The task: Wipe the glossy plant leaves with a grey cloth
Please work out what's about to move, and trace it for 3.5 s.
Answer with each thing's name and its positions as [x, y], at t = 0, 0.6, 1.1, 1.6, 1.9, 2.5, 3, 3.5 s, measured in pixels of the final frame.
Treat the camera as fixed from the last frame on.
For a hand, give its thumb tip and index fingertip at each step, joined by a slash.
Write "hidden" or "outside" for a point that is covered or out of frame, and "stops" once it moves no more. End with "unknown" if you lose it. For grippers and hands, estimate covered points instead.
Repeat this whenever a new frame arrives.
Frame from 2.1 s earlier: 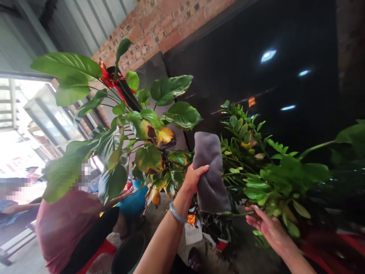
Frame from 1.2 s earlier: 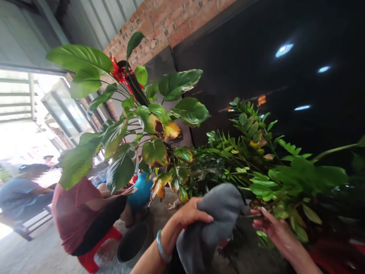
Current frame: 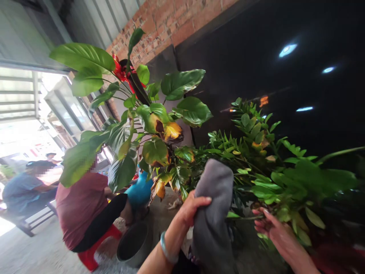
grey cloth: [213, 213] [216, 197] [187, 204] [190, 228] [208, 220] [219, 231] [221, 227] [222, 207]
left hand: [213, 202]/[214, 195] [216, 193]/[216, 186] [184, 192]/[187, 183] [186, 225]/[191, 212] [212, 214]/[209, 207] [227, 227]/[227, 217] [230, 220]/[229, 212] [227, 201]/[224, 195]
right hand: [259, 211]/[260, 209] [258, 211]/[260, 209] [260, 213]/[262, 210] [259, 216]/[262, 212] [255, 217]/[260, 213] [255, 215]/[259, 213] [253, 216]/[260, 216] [254, 212]/[261, 212]

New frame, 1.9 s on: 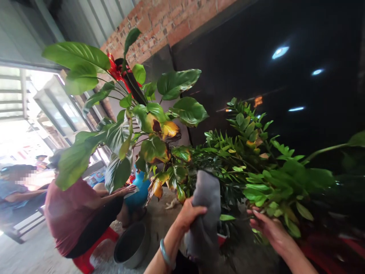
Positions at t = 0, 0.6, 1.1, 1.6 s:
grey cloth: [205, 217] [216, 227] [217, 223] [218, 204]
left hand: [208, 211]/[206, 204] [223, 222]/[223, 213] [226, 215]/[225, 208] [223, 197]/[220, 193]

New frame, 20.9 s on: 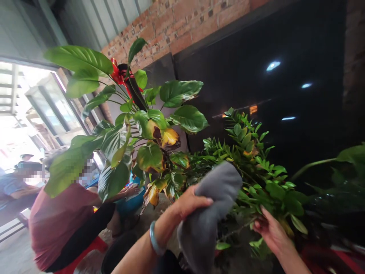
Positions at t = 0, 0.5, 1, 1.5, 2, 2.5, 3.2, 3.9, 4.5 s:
grey cloth: [208, 213] [210, 209] [213, 219] [233, 234] [187, 236] [175, 242] [179, 198] [207, 200] [208, 241]
left hand: [212, 204]/[214, 195] [212, 204]/[215, 197] [212, 215]/[216, 208] [219, 228]/[222, 218] [191, 215]/[193, 209] [182, 224]/[181, 220] [180, 194]/[176, 192] [210, 194]/[208, 190] [210, 233]/[212, 227]

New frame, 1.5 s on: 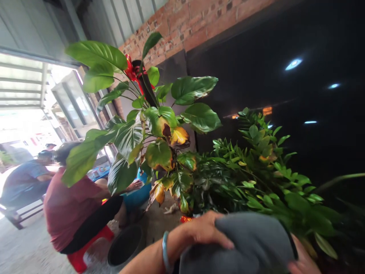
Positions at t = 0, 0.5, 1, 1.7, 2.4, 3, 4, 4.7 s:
grey cloth: [245, 247] [193, 241] [179, 245] [186, 200] [216, 205] [215, 250] [187, 234] [213, 256]
left hand: [230, 239]/[232, 227] [199, 220]/[200, 213] [188, 227]/[187, 223] [187, 196]/[183, 193] [220, 199]/[217, 194] [218, 242]/[220, 235] [193, 227]/[192, 218] [212, 265]/[210, 248]

